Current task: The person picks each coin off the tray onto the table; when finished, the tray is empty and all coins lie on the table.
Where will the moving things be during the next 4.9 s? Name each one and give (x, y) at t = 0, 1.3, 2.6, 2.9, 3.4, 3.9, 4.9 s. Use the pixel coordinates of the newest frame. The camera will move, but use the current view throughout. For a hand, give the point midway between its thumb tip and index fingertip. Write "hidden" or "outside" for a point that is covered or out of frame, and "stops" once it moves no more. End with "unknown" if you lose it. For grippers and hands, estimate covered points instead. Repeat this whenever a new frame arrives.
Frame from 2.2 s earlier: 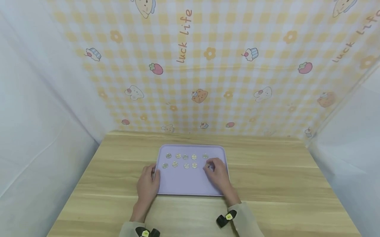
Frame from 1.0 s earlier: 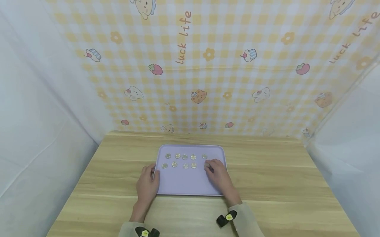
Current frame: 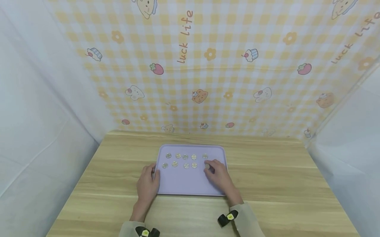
coin: (207, 166) (207, 167) (222, 159) (227, 158) (231, 156) stops
right hand: (203, 167) (202, 170) (218, 160) (223, 158) (228, 156) stops

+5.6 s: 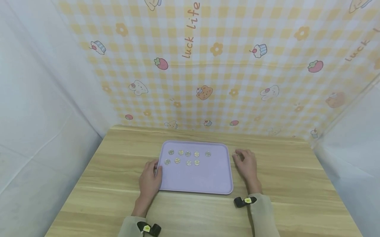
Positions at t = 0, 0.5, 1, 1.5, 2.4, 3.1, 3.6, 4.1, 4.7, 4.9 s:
right hand: (233, 153) (235, 153) (239, 152) (236, 151) (227, 152) (223, 153) (213, 151) (204, 152) (206, 154) (206, 155)

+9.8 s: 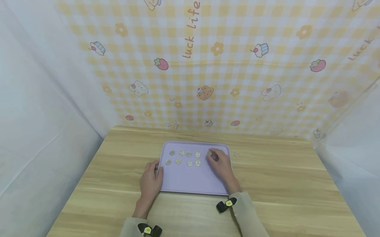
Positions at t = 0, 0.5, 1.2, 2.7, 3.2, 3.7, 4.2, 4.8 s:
coin: (210, 153) (208, 154) (210, 151) (223, 149) (242, 148) (246, 151) (245, 154) (245, 155)
right hand: (206, 154) (205, 155) (207, 152) (219, 149) (239, 148) (245, 150) (244, 153) (244, 155)

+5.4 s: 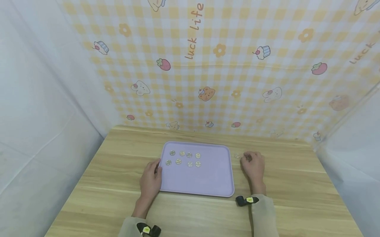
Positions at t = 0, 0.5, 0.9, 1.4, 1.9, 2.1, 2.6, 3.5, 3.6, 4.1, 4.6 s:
right hand: (243, 157) (244, 155) (244, 154) (243, 151) (231, 152) (224, 151) (211, 155) (195, 162) stops

